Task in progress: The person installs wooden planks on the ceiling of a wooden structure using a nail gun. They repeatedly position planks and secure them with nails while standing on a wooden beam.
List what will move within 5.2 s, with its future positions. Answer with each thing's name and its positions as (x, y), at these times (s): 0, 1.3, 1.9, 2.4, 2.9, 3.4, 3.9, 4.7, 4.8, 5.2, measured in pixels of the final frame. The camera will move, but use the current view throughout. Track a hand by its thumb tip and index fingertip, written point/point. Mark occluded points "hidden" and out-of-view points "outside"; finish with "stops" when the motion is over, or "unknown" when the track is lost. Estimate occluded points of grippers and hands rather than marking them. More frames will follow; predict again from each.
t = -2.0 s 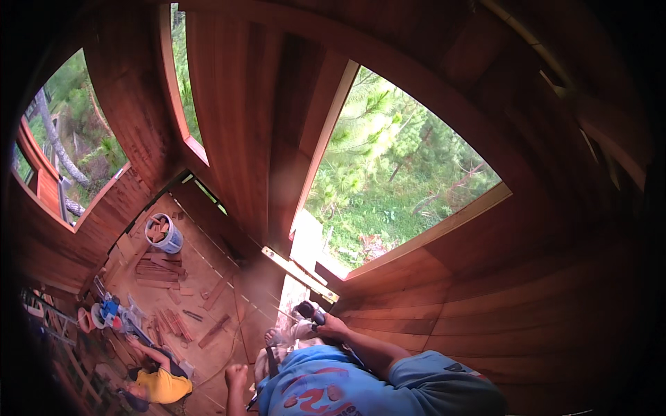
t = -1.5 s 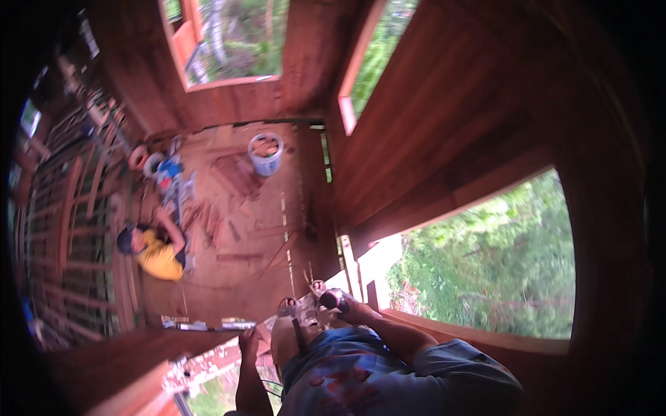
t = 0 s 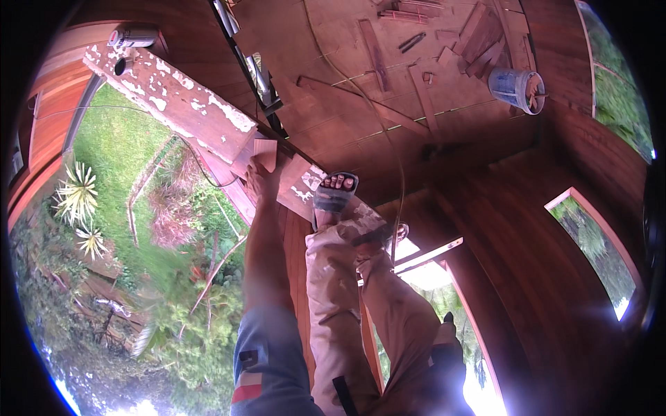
pneumatic nail gun: (447, 324) (438, 328) (401, 336) (393, 362) (374, 378) (355, 370) (376, 365) (386, 357) stops
short reddish wooden plank: (265, 154) (534, 384) outside hidden hidden hidden hidden outside stops
left hand: (278, 167)/(252, 157) (526, 398)/(584, 343) outside/(510, 404) unknown
right hand: (433, 347)/(448, 328) (425, 335)/(425, 328) (390, 348)/(391, 335) (383, 372)/(382, 359) (369, 381)/(368, 373) (358, 371)/(347, 361) (385, 369)/(366, 357) (389, 360)/(371, 351) stops

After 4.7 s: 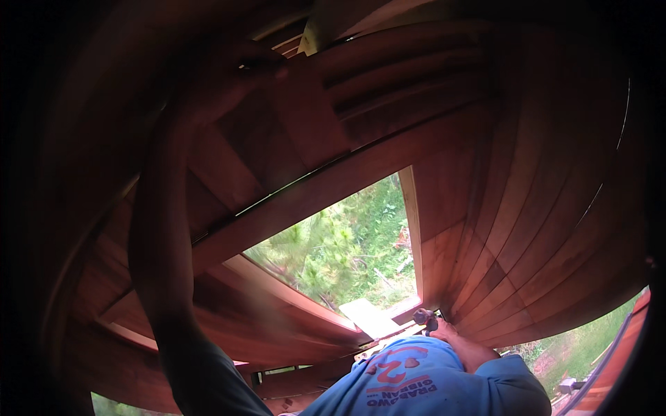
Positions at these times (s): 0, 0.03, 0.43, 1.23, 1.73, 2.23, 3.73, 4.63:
pneumatic nail gun: (426, 319) (425, 320) (423, 318) (424, 265) (430, 187) (409, 180) (422, 180) (374, 181)
short reddish wooden plank: (309, 114) (310, 114) (309, 114) (310, 121) (314, 115) (312, 112) (313, 110) (307, 99)
right hand: (429, 333)/(437, 323) (429, 333)/(437, 323) (424, 332)/(433, 322) (416, 287)/(424, 269) (410, 218)/(408, 207) (380, 220)/(387, 202) (396, 231)/(402, 226) (347, 238)/(357, 197)

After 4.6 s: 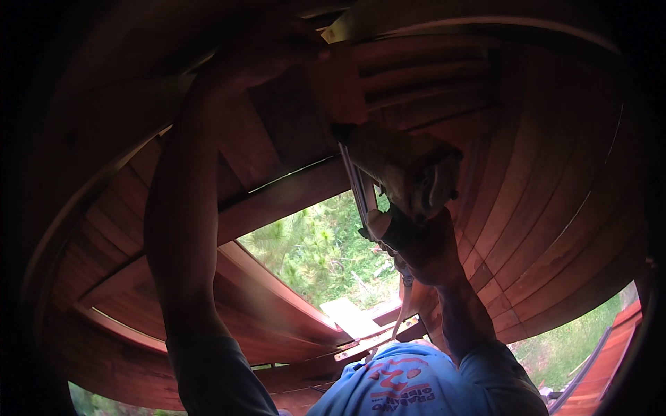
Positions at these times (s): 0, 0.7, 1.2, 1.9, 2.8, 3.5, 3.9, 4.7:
pneumatic nail gun: (398, 172) (400, 172) (445, 165) (424, 98) (396, 106) (411, 233) (377, 305) (426, 320)
short reddish wooden plank: (337, 89) (338, 88) (339, 96) (340, 96) (314, 102) (335, 100) (335, 100) hidden
left hand: (318, 56)/(317, 50) (322, 50)/(315, 53) (304, 44)/(304, 34) (305, 47)/(309, 44) (303, 38)/(304, 39) (307, 43)/(311, 40) (308, 56)/(306, 49) (351, 164)/(337, 141)
right hand: (369, 223)/(377, 186) (367, 223)/(375, 193) (419, 203)/(423, 196) (399, 127)/(400, 146) (364, 150)/(376, 160) (395, 286)/(415, 218) (384, 328)/(380, 306) (425, 330)/(430, 328)

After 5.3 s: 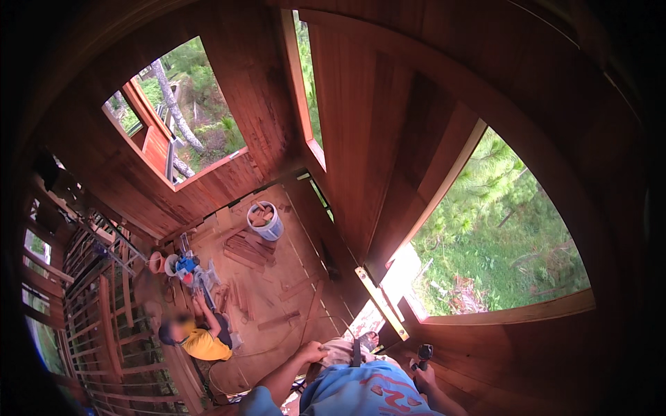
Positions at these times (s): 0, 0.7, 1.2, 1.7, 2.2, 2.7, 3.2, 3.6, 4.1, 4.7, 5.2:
pneumatic nail gun: (424, 358) (367, 335) (363, 312) (355, 314) (362, 323) (357, 328) (352, 321) (360, 304) (379, 318) (389, 347) (420, 354)
short reddish wooden plank: hidden hidden hidden (315, 391) (315, 391) (313, 393) (288, 397) (299, 381) (279, 339) (397, 313) hidden
left hand: (331, 352)/(324, 347) (298, 385)/(298, 389) (359, 383)/(360, 385) (351, 383)/(351, 384) (334, 386)/(328, 391) (328, 382)/(321, 390) (292, 390)/(299, 396) (298, 379)/(298, 382) (278, 337)/(266, 323) (380, 287)/(399, 257) unknown
right hand: (413, 362)/(416, 369) (366, 348)/(372, 334) (370, 322)/(371, 314) (366, 323)/(363, 311) (364, 330)/(358, 315) (358, 334)/(351, 319) (359, 331)/(352, 311) (367, 320)/(361, 303) (375, 334)/(390, 318) (378, 358)/(395, 350) (407, 363)/(417, 354)

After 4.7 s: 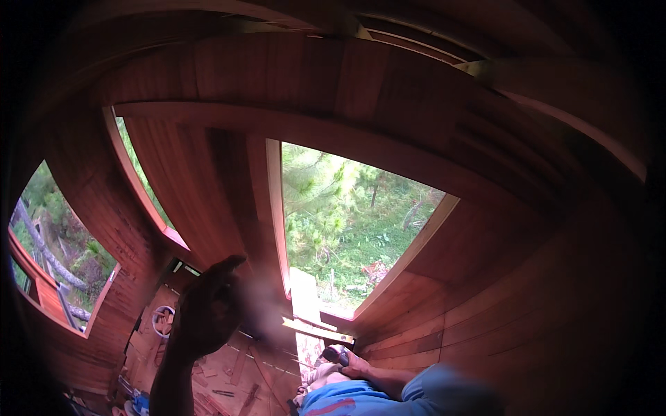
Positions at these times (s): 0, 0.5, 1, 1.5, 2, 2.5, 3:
pneumatic nail gun: (336, 356) (364, 342) (370, 344) (357, 336) (354, 333) stops
short reddish wooden plank: (260, 307) (476, 123) (480, 114) (488, 114) (480, 113) (484, 123) (485, 122)
left hand: (245, 300)/(241, 269) (485, 109)/(487, 83) (486, 96)/(481, 84) (484, 94)/(486, 85) (486, 96)/(484, 88) (490, 99)/(488, 90) (494, 99)/(489, 91)
right hand: (336, 370)/(344, 354) (361, 356)/(362, 344) (361, 357)/(367, 349) (351, 349)/(359, 343) (348, 343)/(356, 340) (346, 344)/(354, 341) (342, 346)/(351, 345)

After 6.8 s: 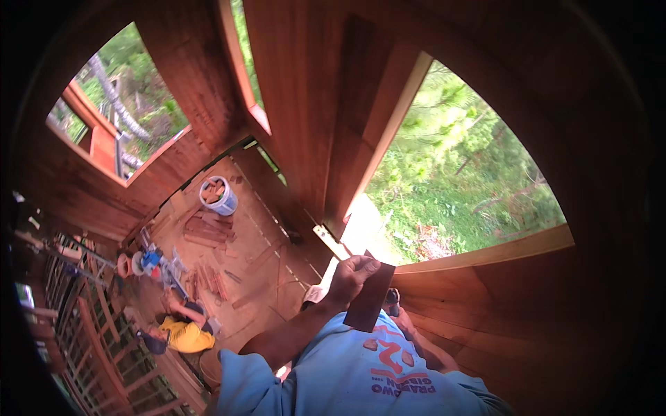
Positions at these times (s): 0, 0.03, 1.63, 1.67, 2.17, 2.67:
pneumatic nail gun: (391, 303) (392, 302) (325, 259) (324, 257) (323, 253) (336, 264)
short reddish wooden plank: (369, 294) (369, 296) (258, 344) (258, 344) (243, 343) (229, 344)
left hand: (374, 258)/(376, 259) (374, 266)/(376, 266) (266, 352)/(264, 347) (267, 352)/(265, 347) (254, 347)/(249, 345) (235, 346)/(235, 345)
right hand: (385, 316)/(384, 311) (386, 316)/(386, 312) (338, 274)/(339, 264) (336, 272)/(337, 262) (333, 267)/(334, 261) (349, 276)/(346, 267)

